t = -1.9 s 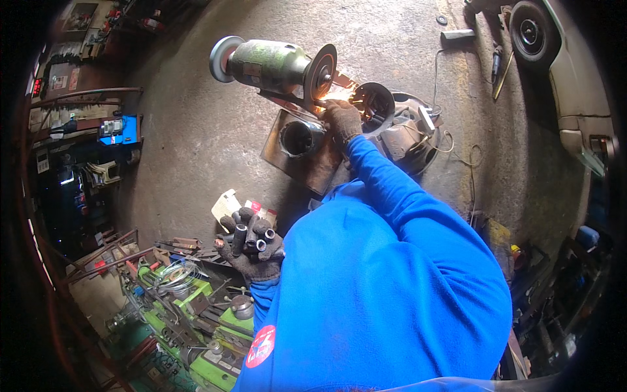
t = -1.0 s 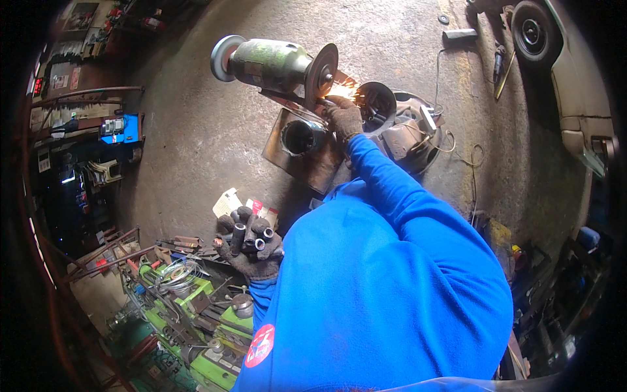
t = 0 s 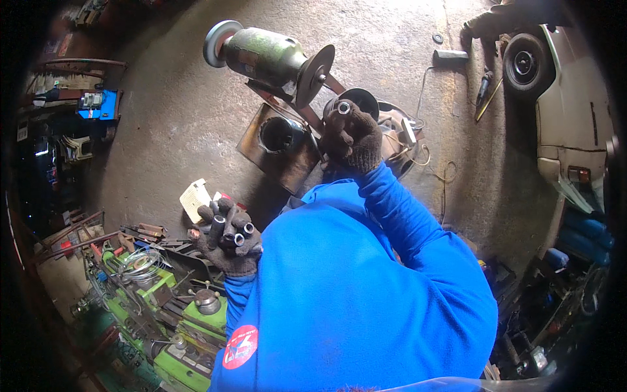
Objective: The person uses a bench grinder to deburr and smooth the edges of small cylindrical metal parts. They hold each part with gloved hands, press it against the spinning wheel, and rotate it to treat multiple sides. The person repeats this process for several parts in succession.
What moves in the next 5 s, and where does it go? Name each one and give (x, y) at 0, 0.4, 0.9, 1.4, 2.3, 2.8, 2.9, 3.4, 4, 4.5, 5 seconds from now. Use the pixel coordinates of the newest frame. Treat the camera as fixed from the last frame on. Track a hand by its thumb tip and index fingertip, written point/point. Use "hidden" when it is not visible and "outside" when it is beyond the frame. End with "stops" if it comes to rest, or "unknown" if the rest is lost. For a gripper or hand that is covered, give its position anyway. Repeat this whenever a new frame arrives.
short metal tube: (343, 110) (342, 114) (335, 110) (321, 103) (317, 101) (321, 101) (321, 100) (315, 101) stops
right hand: (335, 128)/(332, 119) (340, 135)/(339, 123) (342, 118)/(333, 105) (323, 111)/(319, 101) (317, 109)/(315, 97) (321, 110)/(319, 95) (321, 109)/(319, 97) (320, 102)/(316, 100) (313, 104)/(313, 101) (315, 102)/(314, 102) (316, 99)/(316, 99)

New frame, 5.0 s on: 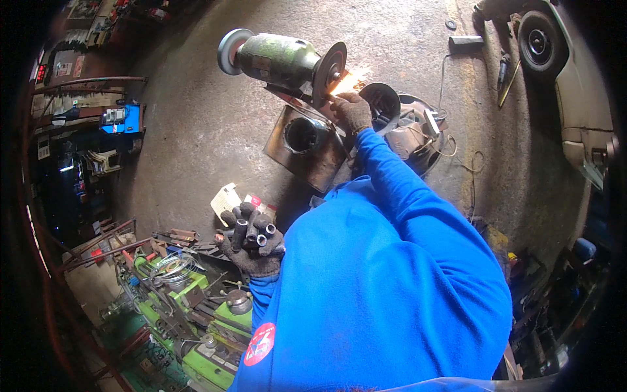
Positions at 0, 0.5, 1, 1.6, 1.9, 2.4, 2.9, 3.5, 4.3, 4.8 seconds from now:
short metal tube: (332, 99) (332, 101) (332, 99) (331, 100) (332, 99) (330, 101) (331, 98) (341, 103) (327, 113) (340, 110)
bunch of short metal tubes: (252, 234) (253, 236) (253, 235) (252, 233) (252, 233) (255, 236) (255, 234) (249, 236) (238, 244) (242, 246)
left hand: (218, 234)/(240, 206) (215, 239)/(228, 213) (216, 235)/(230, 213) (215, 233)/(241, 203) (215, 232)/(241, 204) (217, 235)/(236, 209) (218, 231)/(239, 203) (214, 237)/(228, 209) (207, 249)/(209, 229) (208, 247)/(218, 222)
right hand: (334, 98)/(333, 97) (336, 111)/(336, 101) (333, 104)/(334, 97) (338, 100)/(334, 99) (334, 101)/(334, 96) (334, 109)/(335, 101) (333, 99)/(334, 95) (341, 121)/(335, 113) (331, 122)/(319, 114) (341, 130)/(332, 109)

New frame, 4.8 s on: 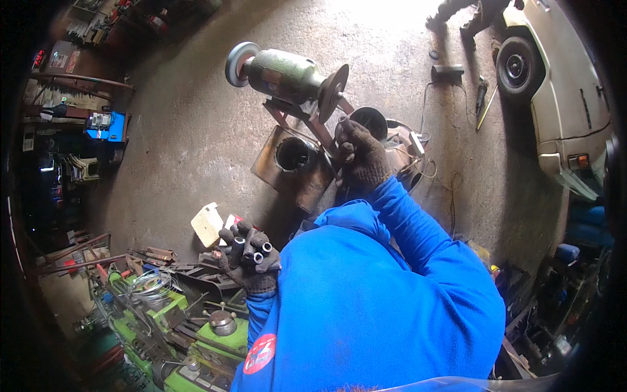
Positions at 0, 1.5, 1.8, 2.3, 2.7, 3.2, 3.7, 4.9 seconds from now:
short metal tube: (346, 125) (332, 121) (332, 117) (333, 115) (349, 119) (355, 123) (336, 118) (330, 116)
bunch of short metal tubes: (249, 252) (253, 241) (256, 238) stops
left hand: (211, 253)/(225, 226) (217, 238)/(232, 215) (217, 237)/(231, 210) (218, 236)/(240, 211) (218, 232)/(247, 205) (216, 233)/(244, 202) (216, 235)/(237, 209) (217, 235)/(244, 210)
right hand: (346, 144)/(338, 124) (336, 126)/(335, 118) (334, 119)/(332, 116) (340, 114)/(335, 115) (346, 132)/(341, 118) (358, 135)/(349, 127) (339, 123)/(335, 115) (332, 119)/(331, 115)

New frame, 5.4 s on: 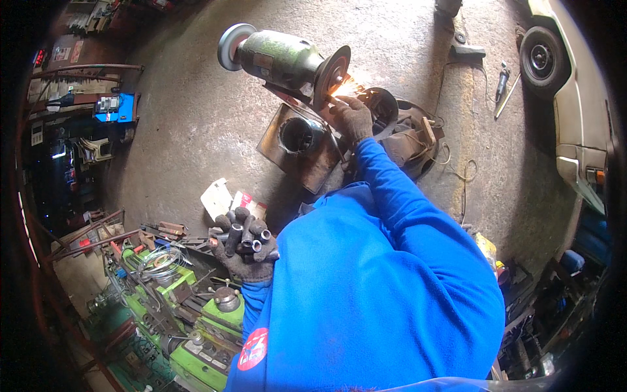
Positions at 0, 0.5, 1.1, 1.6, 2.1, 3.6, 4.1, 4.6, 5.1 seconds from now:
short metal tube: (335, 101) (336, 103) (340, 104) (336, 102) (332, 103) (284, 100) (291, 109) (345, 112) (345, 109)
bunch of short metal tubes: (247, 240) (246, 240) (244, 241) (245, 240) (245, 240) (229, 237) (228, 246) (239, 234) (241, 229)
left hand: (206, 236)/(236, 210) (207, 235)/(233, 213) (208, 239)/(217, 221) (206, 242)/(215, 221) (205, 240)/(221, 217) (196, 233)/(201, 219) (196, 241)/(200, 228) (203, 234)/(221, 211) (204, 227)/(218, 208)
right hand: (335, 103)/(335, 99) (332, 112)/(332, 104) (344, 110)/(340, 100) (337, 108)/(338, 100) (339, 102)/(335, 104) (277, 133)/(272, 92) (289, 138)/(281, 97) (347, 122)/(342, 104) (347, 113)/(345, 105)

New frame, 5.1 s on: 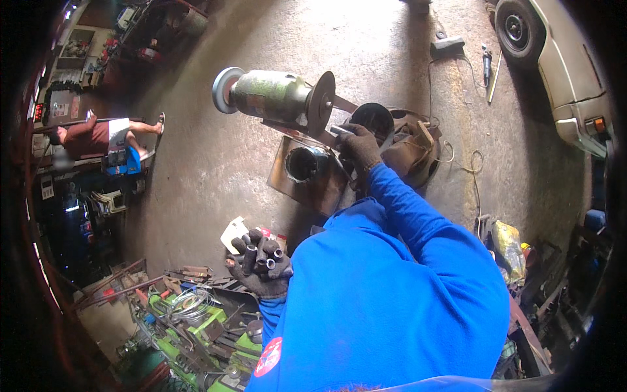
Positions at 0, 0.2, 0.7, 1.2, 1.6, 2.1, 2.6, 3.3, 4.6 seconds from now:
short metal tube: (340, 131) (335, 128) (328, 130) (329, 127) (327, 127) (326, 129) (326, 128) (332, 124) (326, 129)
left hand: (226, 261)/(236, 242) (225, 261)/(237, 240) (228, 262)/(235, 240) (226, 258)/(239, 240) (225, 262)/(234, 240) (227, 256)/(249, 236) (228, 259)/(246, 236) (226, 264)/(243, 239) (227, 267)/(242, 242)
right hand: (342, 134)/(339, 127) (336, 134)/(333, 126) (330, 131)/(328, 126) stops

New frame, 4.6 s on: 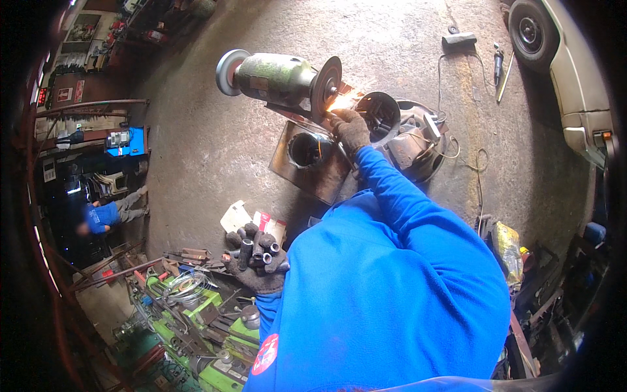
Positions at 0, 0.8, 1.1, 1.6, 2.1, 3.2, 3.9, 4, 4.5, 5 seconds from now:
right hand: (331, 118)/(331, 113) (336, 113)/(334, 108) (337, 119)/(335, 110) (333, 117)/(333, 110) (338, 121)/(331, 118) (341, 126)/(340, 121) (331, 119)/(327, 117) (330, 121)/(328, 117) (337, 118)/(335, 117) (335, 116)/(332, 113)

